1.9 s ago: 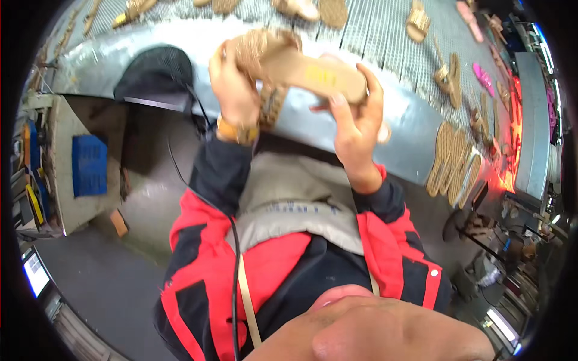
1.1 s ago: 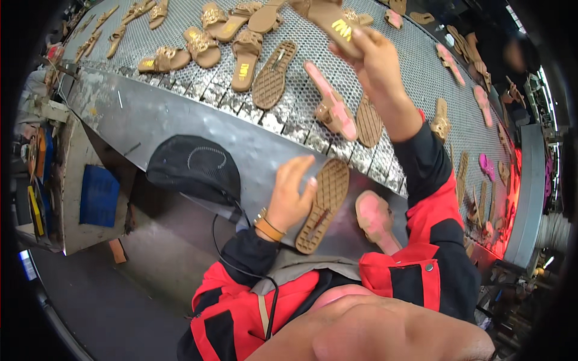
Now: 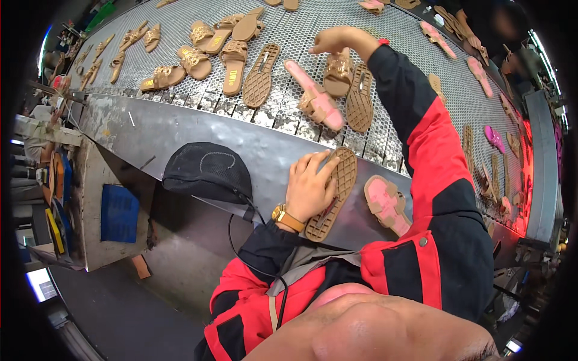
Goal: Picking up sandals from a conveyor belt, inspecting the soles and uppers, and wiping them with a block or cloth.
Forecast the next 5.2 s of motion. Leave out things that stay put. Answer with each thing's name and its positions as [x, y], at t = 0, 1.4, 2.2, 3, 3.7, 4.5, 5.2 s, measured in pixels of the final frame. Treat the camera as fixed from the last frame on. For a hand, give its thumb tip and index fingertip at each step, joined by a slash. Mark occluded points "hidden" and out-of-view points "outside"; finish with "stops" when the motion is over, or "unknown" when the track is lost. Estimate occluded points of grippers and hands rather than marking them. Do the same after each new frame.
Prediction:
brown lattice sole: [332, 194] [338, 196] [352, 194] [356, 190] [390, 199] [413, 212] [407, 209]
tan cutout sandal upper with pink underside: [388, 206] [394, 188] [414, 203] [424, 205] [418, 205] [413, 211] [412, 211]
left hand: [331, 181]/[337, 160] [353, 156]/[349, 138] [365, 152]/[359, 137] [362, 140]/[359, 128] [370, 146]/[397, 148] [414, 178]/[423, 169] [405, 169]/[418, 168]
right hand: [308, 53]/[316, 51] [382, 209]/[411, 175] [401, 222]/[431, 204] [416, 224]/[440, 207] [419, 222]/[419, 197] [413, 212]/[409, 202] [415, 213]/[410, 204]

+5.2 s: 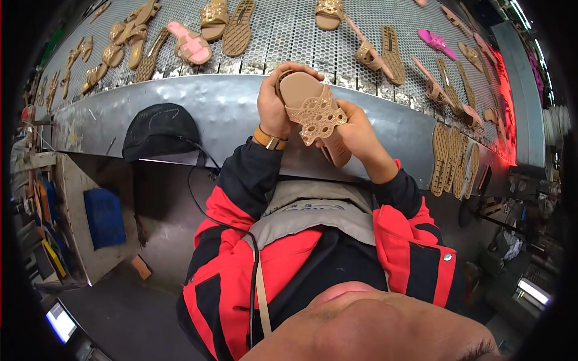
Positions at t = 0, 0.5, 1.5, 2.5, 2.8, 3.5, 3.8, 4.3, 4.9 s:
tan cutout sandal upper with pink underside: [315, 117] [319, 117] [337, 119] [355, 125] [336, 105] [343, 104] [358, 108] [354, 135] [328, 60]
left hand: [285, 72]/[302, 68] [281, 72]/[307, 71] [333, 88]/[335, 66] [322, 74]/[340, 76] [308, 72]/[325, 78] [331, 76]/[341, 72] [301, 76]/[334, 66] [341, 91]/[353, 87] [319, 188]/[324, 180]
right hand: [324, 120]/[316, 112] [330, 121]/[320, 111] [345, 125]/[342, 117] [346, 108]/[339, 87] [340, 120]/[349, 102] [343, 121]/[354, 108] [360, 122]/[362, 105] [366, 104]/[361, 104] [325, 21]/[325, 32]

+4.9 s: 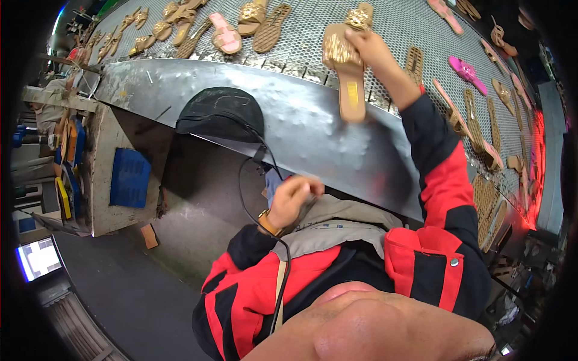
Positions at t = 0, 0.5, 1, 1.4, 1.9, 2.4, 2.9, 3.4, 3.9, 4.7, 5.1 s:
tan cutout sandal upper with pink underside: [346, 70] [321, 34] stops
tan cutout sandal upper with pink underside: [225, 34] [221, 30] [235, 28] [426, 127] [396, 184] [433, 160] [419, 169] [419, 169] [419, 169] [411, 176] [391, 175]
brown lattice sole: [192, 39] [192, 39] [191, 40] [200, 31] outside [368, 117] [353, 137] [353, 149] [366, 160] [366, 164] [363, 156]
left hand: [309, 188]/[318, 183] [155, 80]/[160, 74] [192, 54]/[175, 53] [193, 50]/[180, 42] outside [323, 80]/[333, 75] [314, 104]/[325, 99] [317, 114]/[329, 108] [314, 118]/[324, 110] [314, 115]/[344, 107] [338, 121]/[373, 119]
right hand: [347, 33]/[349, 44] [220, 54]/[231, 39] [259, 46]/[261, 40] [446, 101]/[438, 90] [416, 202]/[390, 170] [436, 170]/[437, 151] [380, 187]/[379, 174] [377, 174]/[379, 167] [368, 180]/[375, 177] [419, 183]/[424, 165] [409, 186]/[408, 166]

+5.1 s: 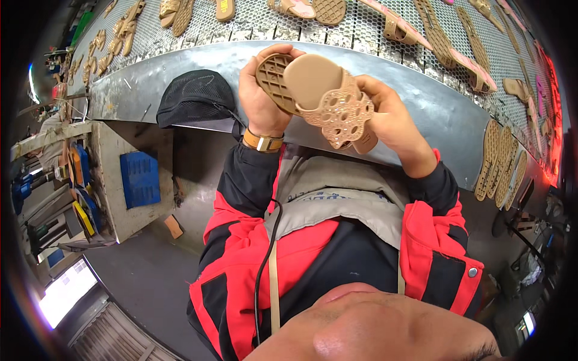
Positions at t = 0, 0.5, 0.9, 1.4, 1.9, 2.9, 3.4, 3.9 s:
tan cutout sandal upper with pink underside: [332, 103] [325, 111] [330, 112] [341, 110] [335, 104] [323, 86] stops
brown lattice sole: [282, 87] [311, 107] [320, 110] hidden hidden hidden hidden hidden
left hand: [248, 59]/[284, 46] [271, 66]/[304, 59] [275, 70]/[314, 64] [283, 66]/[320, 44] [306, 63]/[301, 44] [293, 63]/[308, 49] [286, 57]/[306, 56] [289, 59]/[312, 57]
right hand: [351, 112]/[345, 88] [341, 114]/[337, 103] [343, 115]/[342, 104] [351, 115]/[355, 101] [358, 117]/[347, 94] [338, 109]/[344, 81] [336, 108]/[345, 84] [339, 110]/[349, 86]

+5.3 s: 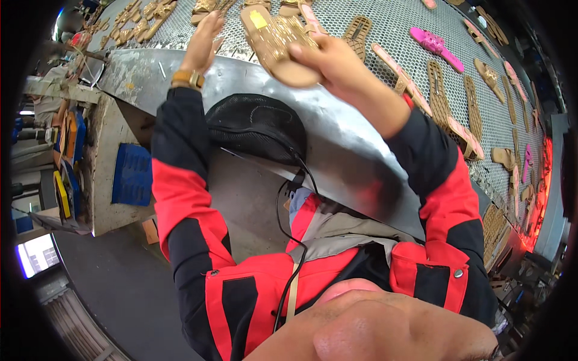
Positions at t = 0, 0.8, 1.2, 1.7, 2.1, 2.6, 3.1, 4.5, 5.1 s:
tan cutout sandal upper with pink underside: [279, 47] [275, 17] stops
tan cutout sandal upper with pink underside: [312, 22] [415, 126] [428, 227] [437, 198] [432, 204] [437, 207] [444, 207] [451, 212] [454, 210]
brown lattice sole: [222, 11] outside [366, 78] [419, 186] [426, 197] [432, 201] [438, 202] hidden hidden
left hand: [211, 16]/[219, 13] [204, 8]/[182, 5] [312, 37]/[323, 21] [412, 134]/[437, 140] [424, 154]/[448, 164] [431, 163]/[451, 169] [438, 163]/[459, 165] [459, 194]/[462, 173] [451, 173]/[449, 156]
right hand: [291, 47]/[286, 49] [450, 129]/[459, 101] [456, 214]/[434, 200] [438, 209]/[441, 184] [430, 206]/[430, 199] [433, 205]/[431, 199] [440, 206]/[438, 199] [443, 216]/[447, 208] [449, 215]/[449, 201]

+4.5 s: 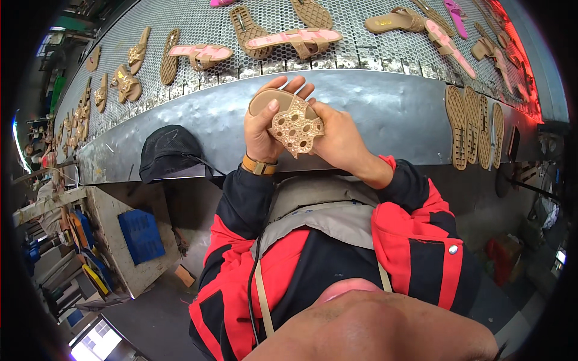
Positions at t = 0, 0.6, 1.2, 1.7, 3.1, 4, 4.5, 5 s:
tan cutout sandal upper with pink underside: [291, 123] [307, 118] [338, 123] [312, 103] outside outside hidden hidden
magenta sandal: [222, 2] [222, 2] [222, 2] [222, 2] hidden [218, 32] [300, 112] [334, 126]
left hand: [274, 99]/[284, 75] [268, 87]/[269, 72] [273, 87]/[297, 79] [268, 79]/[280, 77] [279, 97]/[276, 82] [212, 96]/[227, 72] [253, 104]/[283, 93] [287, 99]/[313, 95]
right hand: [306, 131]/[307, 121] [312, 126]/[308, 112] [309, 104]/[305, 87] [308, 116]/[313, 101] outside [275, 44]/[258, 13] [301, 111]/[306, 94] [320, 107]/[332, 104]

